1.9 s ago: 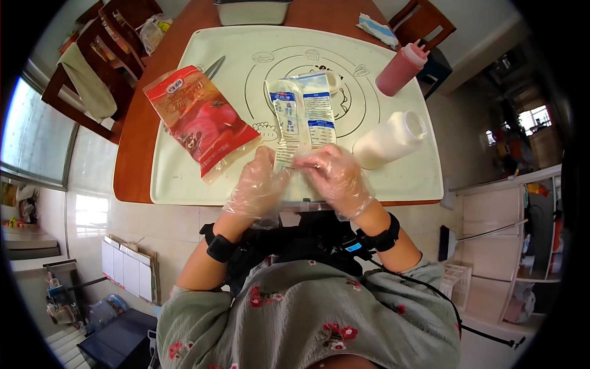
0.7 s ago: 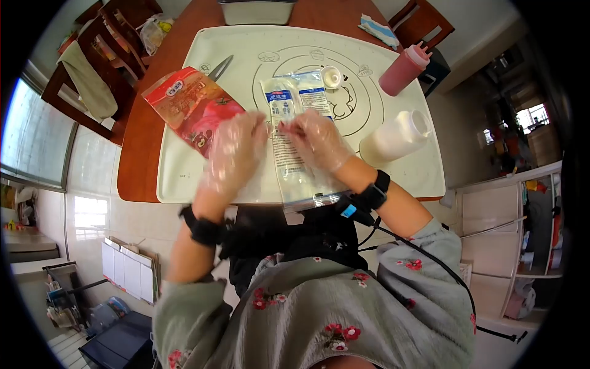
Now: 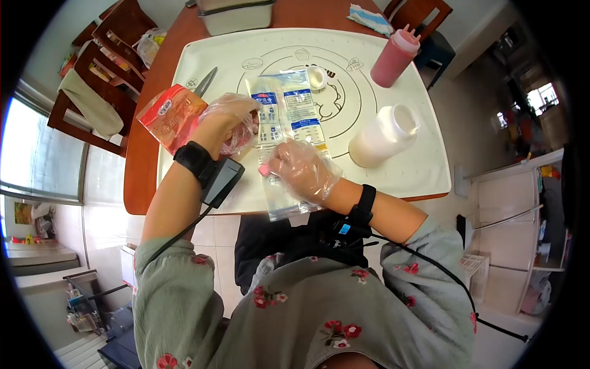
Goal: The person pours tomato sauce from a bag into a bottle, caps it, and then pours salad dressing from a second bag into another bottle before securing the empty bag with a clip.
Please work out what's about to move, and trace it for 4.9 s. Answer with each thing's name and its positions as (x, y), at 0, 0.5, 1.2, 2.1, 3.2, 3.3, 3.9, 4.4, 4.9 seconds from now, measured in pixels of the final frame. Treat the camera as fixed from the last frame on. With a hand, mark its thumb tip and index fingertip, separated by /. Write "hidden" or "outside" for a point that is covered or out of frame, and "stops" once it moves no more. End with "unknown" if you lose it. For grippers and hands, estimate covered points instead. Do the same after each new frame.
red tomato sauce bag: (184, 122) (185, 122) (187, 124) (198, 137) stops
white and blue salad dressing bag: (289, 138) (288, 138) (286, 145) (273, 140) (275, 145) (276, 143) (276, 145) (280, 144) (270, 144)
pink binder clip: (265, 170) (266, 169) (265, 169) (255, 196) (253, 178) (253, 155) (279, 204) (263, 139) (273, 196)
left hand: (260, 104)/(254, 112) (251, 106)/(244, 110) (246, 129)/(234, 133) (260, 224)/(268, 213) (259, 223)/(265, 216) (262, 220)/(264, 218) (269, 224)/(273, 214) (266, 222)/(274, 214) (261, 224)/(264, 212)
right hand: (277, 170)/(275, 165) (281, 174)/(276, 166) (279, 173)/(273, 165) (266, 202)/(255, 197) (266, 185)/(260, 182) (265, 161)/(261, 159) (295, 209)/(278, 200) (276, 144)/(272, 140) (288, 199)/(279, 195)

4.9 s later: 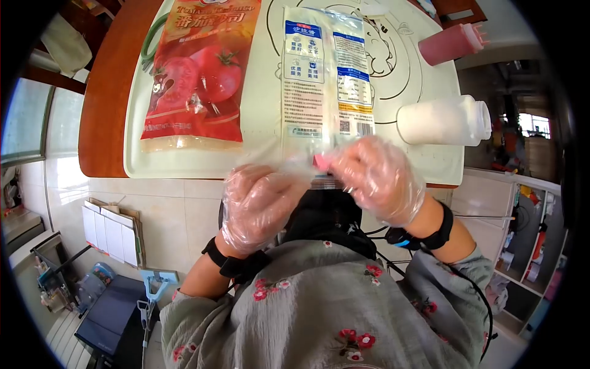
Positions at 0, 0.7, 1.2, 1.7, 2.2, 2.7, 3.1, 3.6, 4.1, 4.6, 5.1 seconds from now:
white and blue salad dressing bag: (328, 87) (326, 93) (344, 78) (338, 101) (344, 103) (346, 100) (338, 99) (331, 99) (336, 102) stops
pink binder clip: (322, 161) (322, 61) (373, 112) (365, 123) (383, 150) (378, 153) (350, 179) (337, 81) (362, 177) (349, 100) (358, 170)
left hand: (289, 196)/(304, 183) (290, 194)/(307, 179) (362, 193)/(378, 179) (303, 164)/(301, 135) (301, 183)/(304, 137) (285, 187)/(300, 153) (312, 202)/(335, 190) (308, 198)/(330, 188) (324, 199)/(350, 192) (322, 198)/(345, 187) (331, 201)/(359, 195)
right hand: (341, 168)/(334, 162) (331, 68)/(326, 59) (374, 123)/(378, 114) (364, 131)/(369, 128) (384, 157)/(395, 150) (377, 164)/(388, 156) (368, 188)/(363, 180) (350, 90)/(344, 81) (373, 186)/(369, 179) (366, 113)/(364, 103) (372, 179)/(362, 169)

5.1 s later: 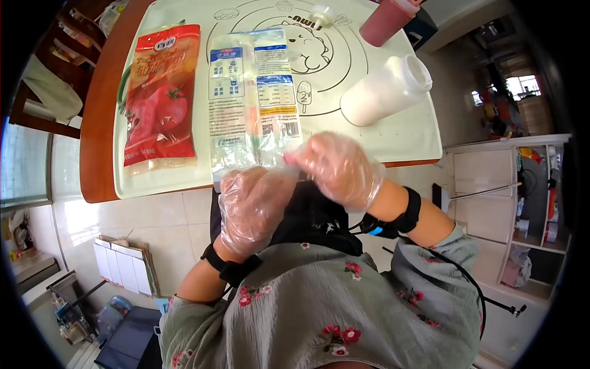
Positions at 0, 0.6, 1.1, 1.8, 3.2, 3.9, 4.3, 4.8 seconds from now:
white and blue salad dressing bag: (254, 103) (255, 104) (248, 107) (241, 110) (243, 108) (249, 103) (255, 102) (251, 96)
pink binder clip: (290, 159) (278, 68) (259, 143) (231, 157) (219, 89) (275, 140) (260, 156) (256, 154)
left hand: (275, 192)/(294, 180) (275, 189)/(293, 182) (246, 189)/(252, 186) (225, 193)/(230, 189) (212, 193)/(212, 190) (241, 193)/(247, 183) (253, 185)/(265, 180) (249, 189)/(258, 184)
right hand: (310, 164)/(292, 156) (284, 78)/(281, 72) (270, 149)/(262, 141) (248, 163)/(240, 159) (234, 104)/(218, 95) (286, 145)/(281, 138) (276, 158)/(264, 154) (273, 158)/(255, 153)

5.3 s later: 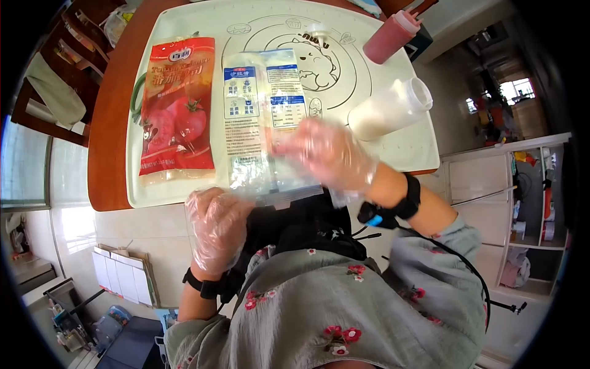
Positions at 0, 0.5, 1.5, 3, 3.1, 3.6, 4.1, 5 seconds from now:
white and blue salad dressing bag: (268, 122) (269, 120) (265, 131) (266, 132) (266, 132) (258, 134) stops
pink binder clip: (278, 149) (285, 89) (333, 159) (310, 203) (307, 196) (286, 178) (284, 102) (263, 139)
left hand: (240, 209)/(252, 199) (272, 208)/(286, 196) (292, 219)/(303, 201) (301, 208)/(299, 184) (297, 207)/(283, 178) (282, 222)/(292, 202) (281, 221)/(290, 204) (280, 224)/(296, 215)
right hand: (293, 156)/(277, 145) (293, 95)/(289, 86) (351, 152)/(321, 143) (317, 218)/(313, 199) (316, 205)/(314, 188) (296, 186)/(289, 177) (285, 109)/(284, 103) (265, 140)/(263, 140)

